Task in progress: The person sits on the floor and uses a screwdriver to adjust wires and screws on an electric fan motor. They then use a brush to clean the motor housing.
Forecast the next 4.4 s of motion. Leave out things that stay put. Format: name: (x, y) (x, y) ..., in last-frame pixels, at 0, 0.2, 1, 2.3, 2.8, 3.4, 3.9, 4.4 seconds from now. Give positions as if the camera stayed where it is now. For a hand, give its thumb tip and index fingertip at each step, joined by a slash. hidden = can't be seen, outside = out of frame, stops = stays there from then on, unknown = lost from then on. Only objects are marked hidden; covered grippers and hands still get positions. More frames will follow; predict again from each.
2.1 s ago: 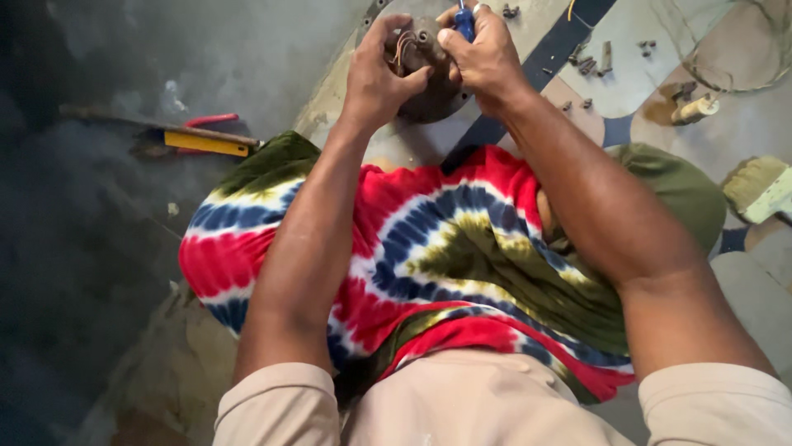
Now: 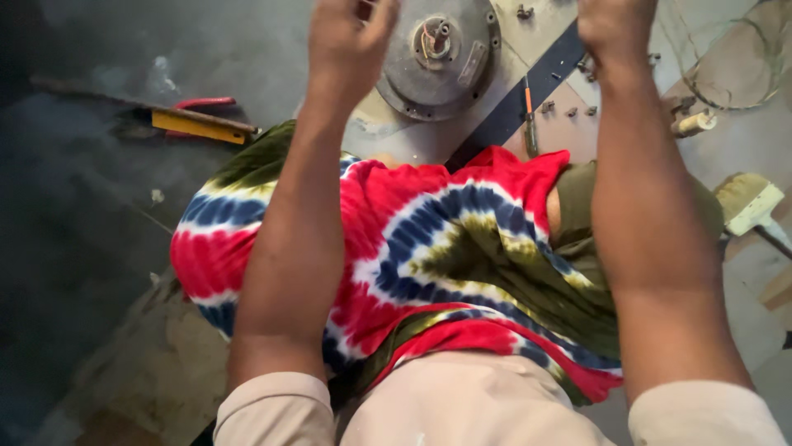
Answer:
blue-handled screwdriver: hidden (557, 64) (732, 165) hidden hidden hidden hidden hidden
wide pale paintbrush: (754, 208) (754, 208) (754, 208) outside outside outside (410, 57) (382, 79)
left hand: outside/(388, 7) outside/(389, 2) (337, 4)/outside (345, 27)/(338, 6) (359, 13)/outside (365, 4)/outside outside outside

